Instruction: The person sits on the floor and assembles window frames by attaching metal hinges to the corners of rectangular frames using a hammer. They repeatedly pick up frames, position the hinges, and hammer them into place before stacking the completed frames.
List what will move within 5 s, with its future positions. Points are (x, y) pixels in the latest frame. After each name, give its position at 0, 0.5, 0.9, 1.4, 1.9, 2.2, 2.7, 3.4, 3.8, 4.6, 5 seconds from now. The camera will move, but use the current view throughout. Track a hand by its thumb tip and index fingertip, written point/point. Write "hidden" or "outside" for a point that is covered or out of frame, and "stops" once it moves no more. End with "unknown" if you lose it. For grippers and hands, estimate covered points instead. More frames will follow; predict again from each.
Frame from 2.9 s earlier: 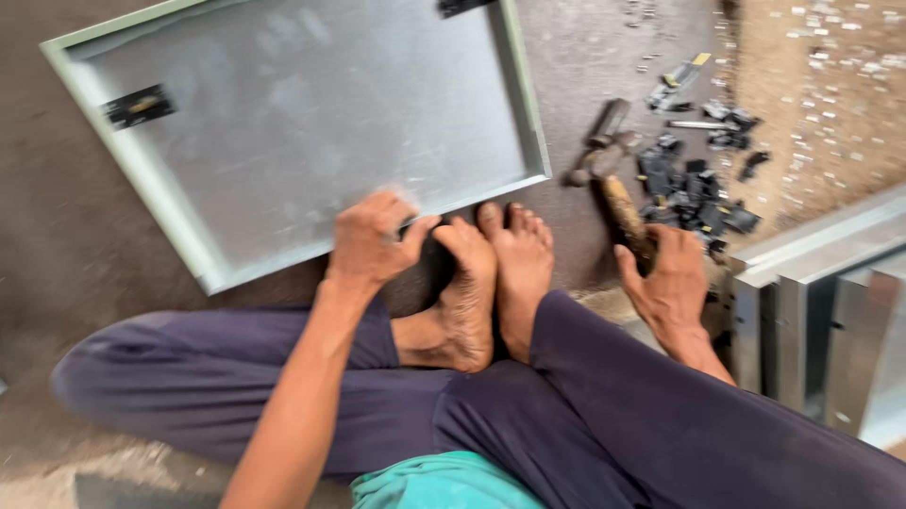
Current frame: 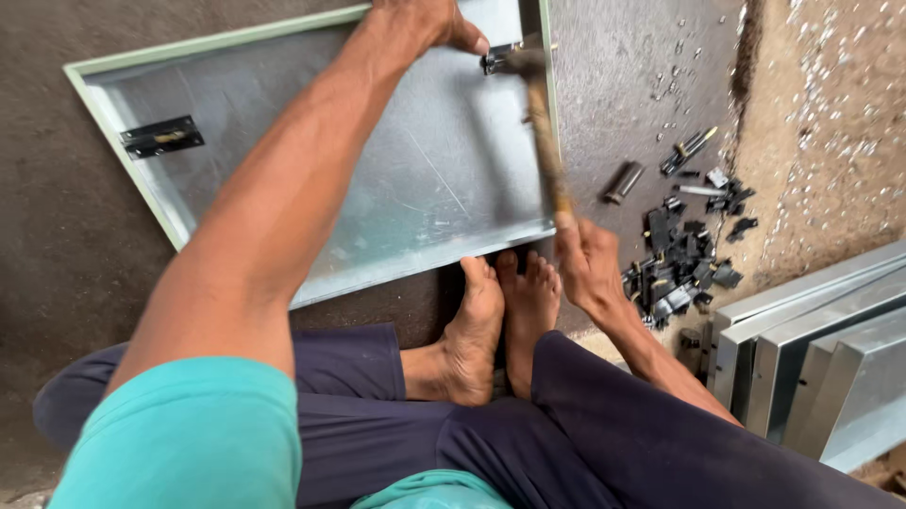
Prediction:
metal tray frame with green rim and two hinges: (354, 163) (360, 164) (358, 158) (335, 161) (284, 269) hidden hidden hidden hidden hidden hidden
plain galvanized metal tray frame: (866, 396) (866, 396) (866, 396) (866, 396) (866, 396) (866, 396) (866, 396) (866, 396) outside (184, 218) (199, 205)
ball-peen hammer with wooden handle: (544, 141) (569, 164) (546, 191) (637, 150) (550, 222) stops
left hand: (478, 66)/(457, 13) (479, 71)/(456, 1) (487, 56)/outside (505, 54)/(473, 36) (260, 352)/(269, 350) outside outside (259, 335)/(267, 304) (650, 466)/(664, 414) (183, 340)/(142, 292) (383, 298)/(362, 281)
right hand: (590, 220)/(577, 251) (587, 221)/(589, 243) (579, 255)/(570, 268) (635, 221)/(655, 218) (464, 358)/(450, 334) outside unknown

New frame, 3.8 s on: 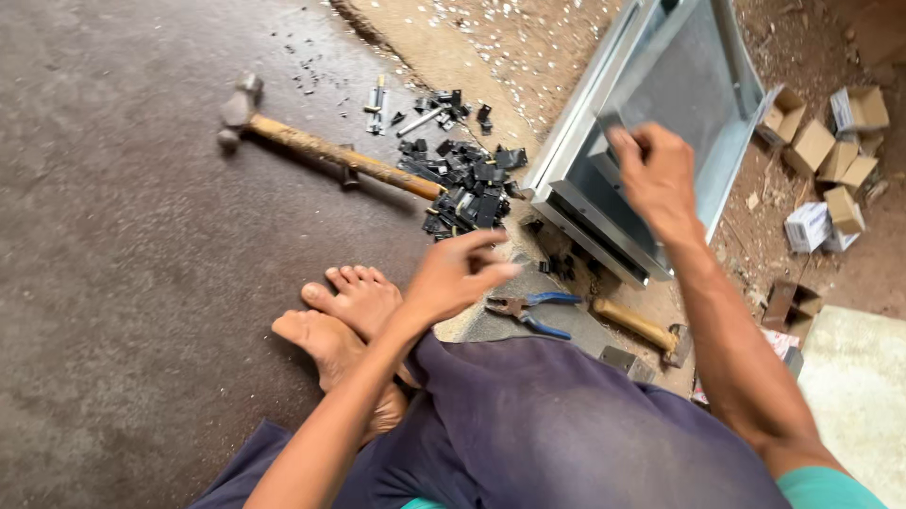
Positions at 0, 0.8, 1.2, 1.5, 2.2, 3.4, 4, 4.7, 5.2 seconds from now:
plain galvanized metal tray frame: (687, 120) outside outside outside outside outside stops
ball-peen hammer with wooden handle: (326, 148) (326, 148) (326, 148) (313, 171) (316, 221) (350, 261) stops
black hinge with brass pin: hidden hidden hidden hidden hidden (246, 263) (126, 258) (107, 303) (181, 258)
left hand: (508, 273)/(500, 230) (29, 467)/outside (227, 323)/(201, 324) (200, 286)/(129, 239) (219, 286)/(112, 210) (254, 265)/(229, 237) (120, 271)/(109, 257) (93, 331)/(88, 320) (165, 269)/(167, 262)
right hand: (604, 133)/(613, 138) (309, 293)/(270, 281) (480, 202)/(479, 164) (357, 211)/(349, 170) (342, 227)/(338, 222) (321, 186)/(316, 180) (324, 84)/(329, 91) (251, 271)/(240, 261) (235, 252)/(220, 246)

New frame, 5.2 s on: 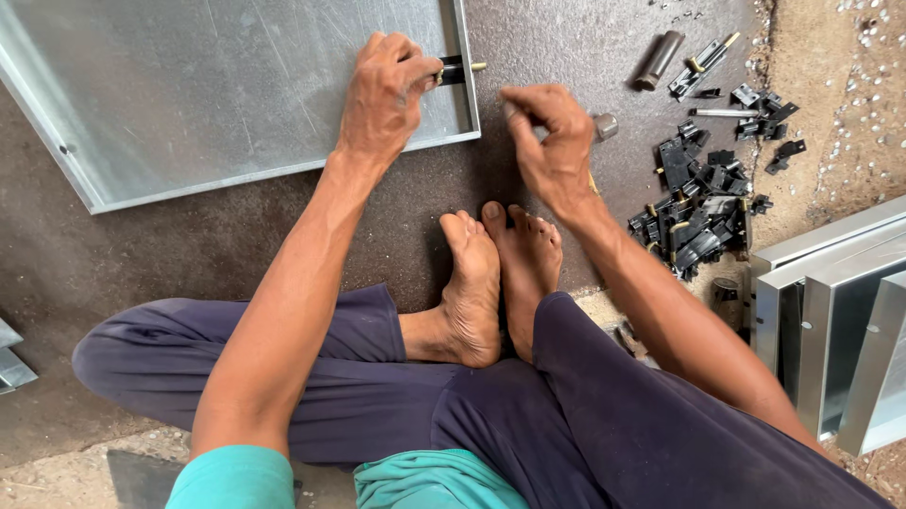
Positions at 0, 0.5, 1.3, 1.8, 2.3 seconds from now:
ball-peen hammer with wooden handle: (590, 181) (590, 181) (579, 192) (581, 154) (553, 96)
black hinge with brass pin: (450, 71) (449, 68) (476, 66) (480, 51) (486, 47)
left hand: (431, 71)/(438, 66) (436, 81)/(434, 62) (460, 74)/(455, 55) (463, 64)/(455, 65) (459, 50)/(453, 55)
right hand: (512, 105)/(505, 89) (486, 70)/(496, 54) (549, 176)/(584, 142) (588, 219)/(584, 217) (556, 160)/(557, 184)

